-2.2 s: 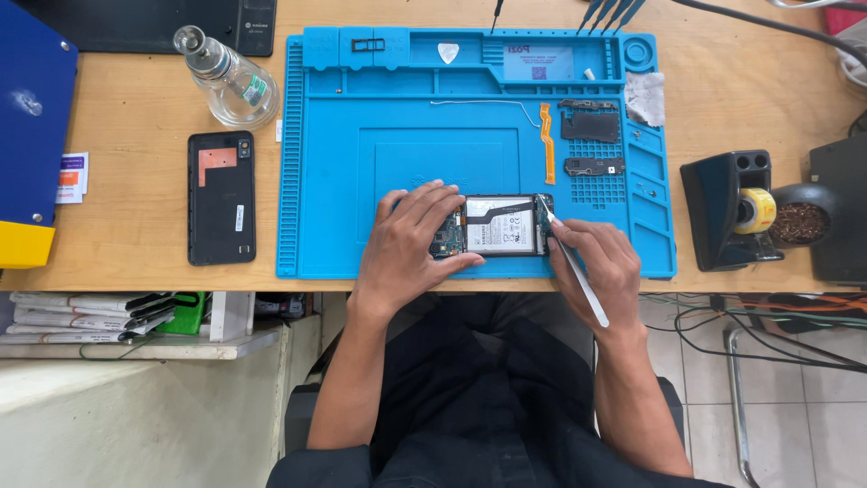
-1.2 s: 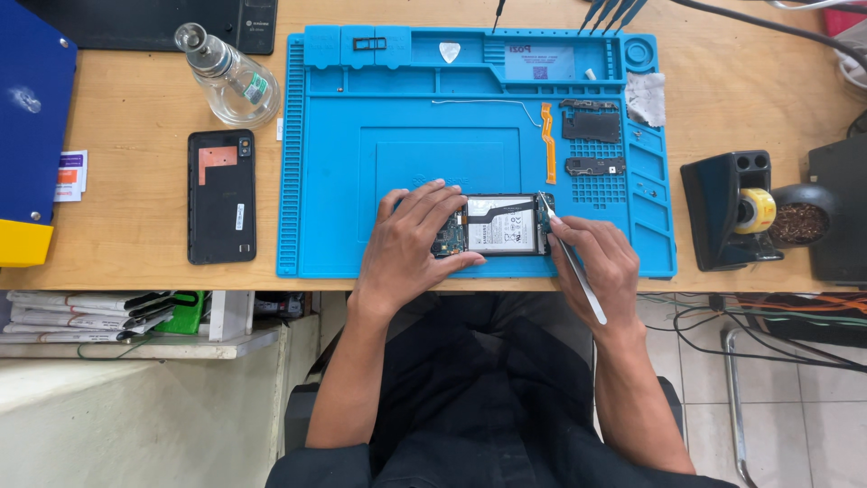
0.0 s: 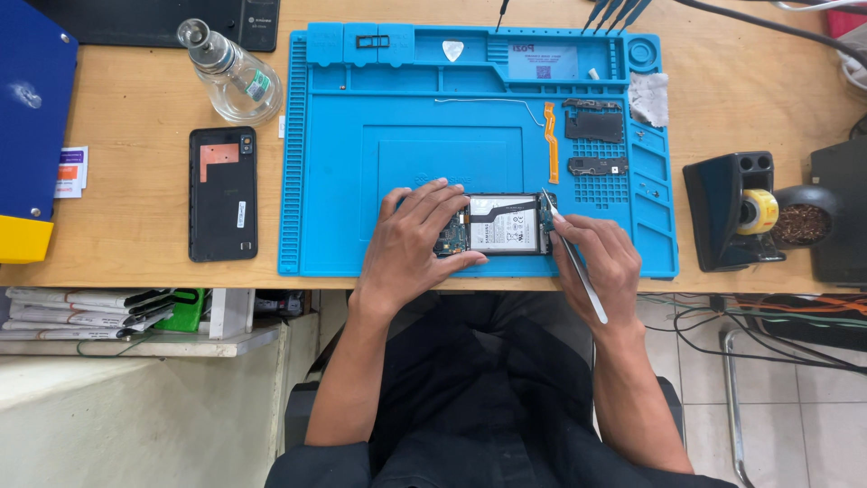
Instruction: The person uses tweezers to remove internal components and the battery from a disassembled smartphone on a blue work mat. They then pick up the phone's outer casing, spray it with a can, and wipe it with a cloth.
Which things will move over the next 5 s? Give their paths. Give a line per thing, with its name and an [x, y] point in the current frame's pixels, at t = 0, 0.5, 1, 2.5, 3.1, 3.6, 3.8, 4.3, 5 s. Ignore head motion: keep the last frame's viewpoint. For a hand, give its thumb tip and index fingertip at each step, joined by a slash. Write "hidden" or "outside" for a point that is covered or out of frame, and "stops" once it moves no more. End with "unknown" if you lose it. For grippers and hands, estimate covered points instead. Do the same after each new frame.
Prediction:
left hand: [484, 258]/[470, 201] [484, 258]/[470, 202] [485, 258]/[470, 201] [485, 257]/[471, 200] [486, 258]/[470, 200] [486, 259]/[470, 199] [486, 259]/[470, 195] [483, 258]/[460, 174] [484, 259]/[460, 174]

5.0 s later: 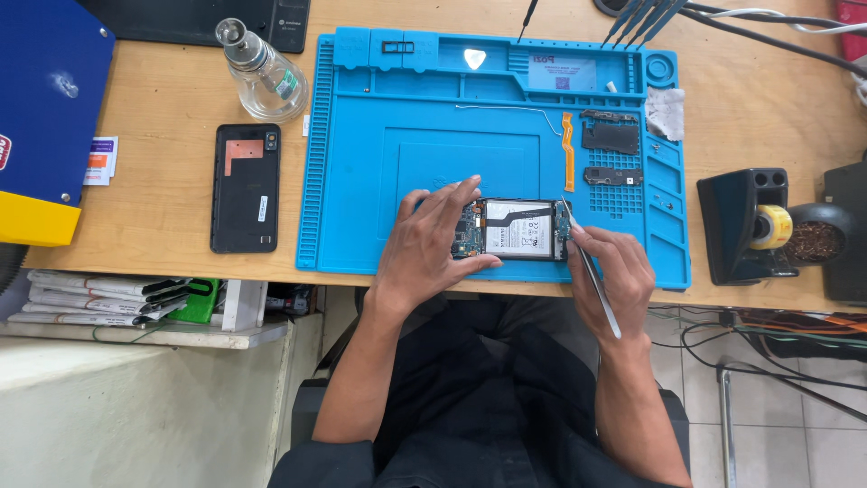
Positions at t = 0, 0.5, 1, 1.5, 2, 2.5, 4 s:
silver tweezers: [592, 272] [593, 274] [592, 270] [593, 271] [600, 279] [588, 190] [600, 175]
left hand: [498, 262]/[479, 178] [497, 262]/[479, 178] [498, 261]/[480, 177] [498, 262]/[479, 180] [479, 216]/[470, 174] [479, 126]/[486, 107] [482, 113]/[486, 92]
right hand: [572, 241]/[571, 234] [573, 241]/[572, 234] [572, 237]/[572, 229] [575, 237]/[573, 230] [574, 244]/[575, 237] [568, 164]/[567, 155] [580, 150]/[586, 139]

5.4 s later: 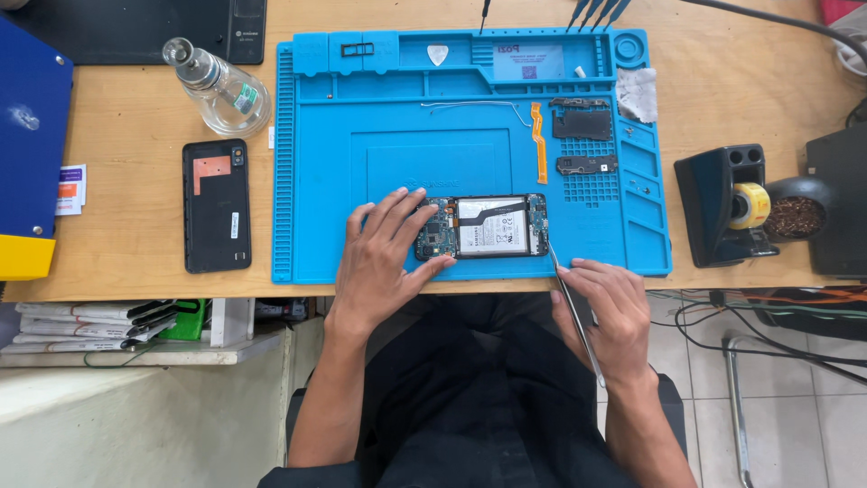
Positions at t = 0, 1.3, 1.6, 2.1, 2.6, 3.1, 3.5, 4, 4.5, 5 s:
silver tweezers: [576, 317] [579, 307] [578, 304] [575, 304] [576, 304] [575, 304] [577, 304] [572, 302] stops
left hand: [455, 260]/[440, 209] [454, 257]/[441, 212] [455, 255]/[448, 220] [455, 255]/[449, 224] [453, 255]/[450, 224] [453, 255]/[450, 224] [453, 254]/[449, 224] [515, 257]/[514, 218] stops
right hand: [554, 287]/[559, 273] [557, 278]/[551, 268] [559, 275]/[549, 263] [558, 274]/[549, 261] [558, 272]/[549, 262] [558, 271]/[550, 262] [559, 271]/[551, 262] [554, 271]/[548, 260] [556, 266]/[547, 254] [553, 265]/[543, 253]

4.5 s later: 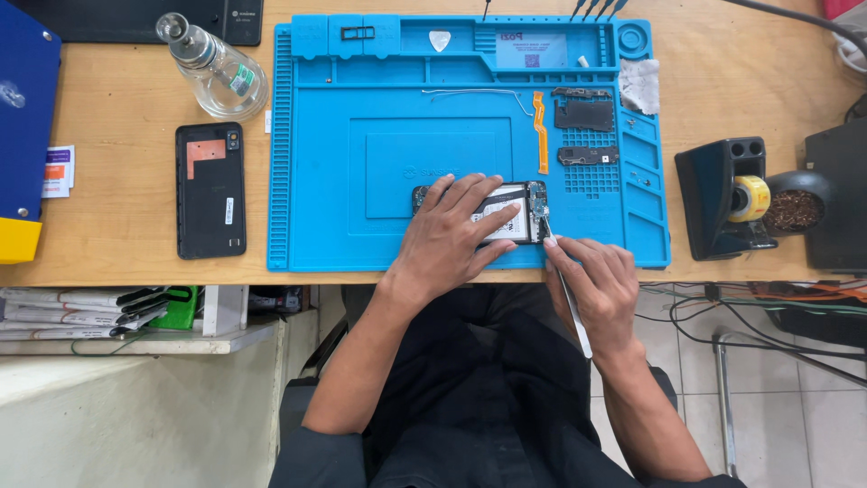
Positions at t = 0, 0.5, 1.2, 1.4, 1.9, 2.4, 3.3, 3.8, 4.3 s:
silver tweezers: [568, 290] [567, 291] [568, 290] [567, 289] [567, 289] [570, 290] [577, 289] [576, 292] [620, 270]
small green circuit board: [539, 205] [539, 205] [539, 205] [539, 205] [539, 205] [539, 205] [539, 205] [538, 210] [568, 208]
right hand: [553, 257]/[545, 246] [551, 257]/[541, 244] [551, 256]/[541, 246] [549, 256]/[541, 247] [550, 255]/[541, 245] [552, 256]/[543, 247] [557, 260]/[541, 249] [557, 260]/[540, 251] [586, 246]/[588, 240]

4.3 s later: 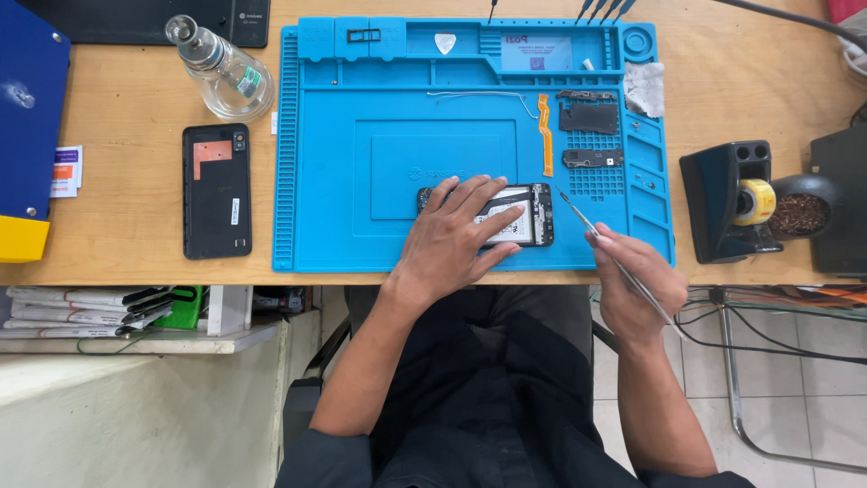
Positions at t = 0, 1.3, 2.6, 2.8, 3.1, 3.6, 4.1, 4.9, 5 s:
silver tweezers: [626, 271] [719, 294] [613, 179] [606, 181] [632, 224] [682, 309] [544, 249] stops
small green circuit board: [574, 209] [561, 226] [592, 189] stops
left hand: [516, 247]/[518, 213] [565, 245]/[568, 216] [463, 256]/[457, 189] [461, 256]/[457, 190] [461, 256]/[452, 193] [459, 254]/[452, 188] [453, 260]/[439, 174] [450, 254]/[435, 175] [452, 252]/[430, 172]
right hand: [591, 247]/[594, 241] [659, 253]/[641, 234] [610, 187]/[611, 178] [608, 187]/[607, 179] [635, 183]/[635, 174] [645, 262]/[601, 248] [499, 247]/[513, 207] [490, 252]/[518, 202] [489, 249]/[521, 197]

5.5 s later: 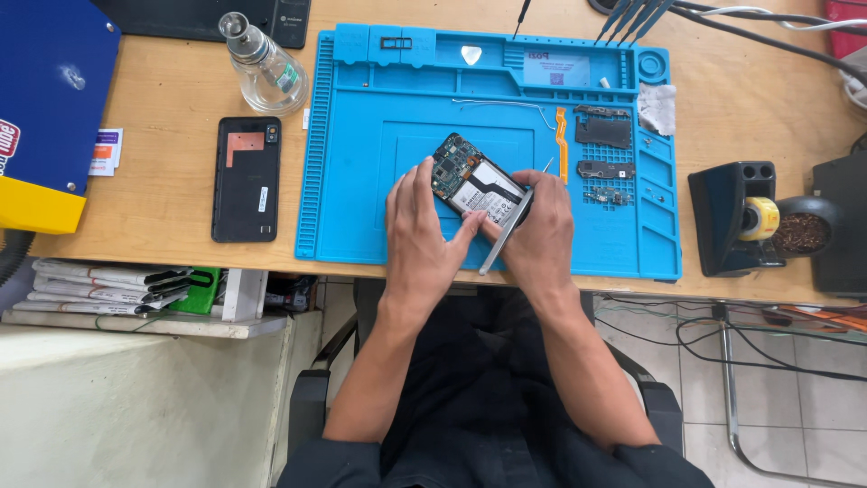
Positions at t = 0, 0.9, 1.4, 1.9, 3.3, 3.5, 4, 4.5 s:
silver tweezers: [512, 222] [526, 287] [639, 298] [605, 284] [579, 278] stops
opened smartphone with exposed battery: [482, 187] [476, 189] [486, 202] [491, 218] [485, 220] stops
left hand: [482, 214]/[430, 154] [489, 240]/[472, 154] [473, 243]/[484, 161] [467, 256]/[497, 175] [450, 256]/[441, 180] stops
right hand: [474, 215]/[518, 179] [498, 252]/[500, 222] [684, 281]/[598, 225] [640, 254]/[538, 241] [599, 241]/[519, 227] [601, 241]/[521, 226] [594, 245]/[519, 229] [593, 246]/[520, 229]

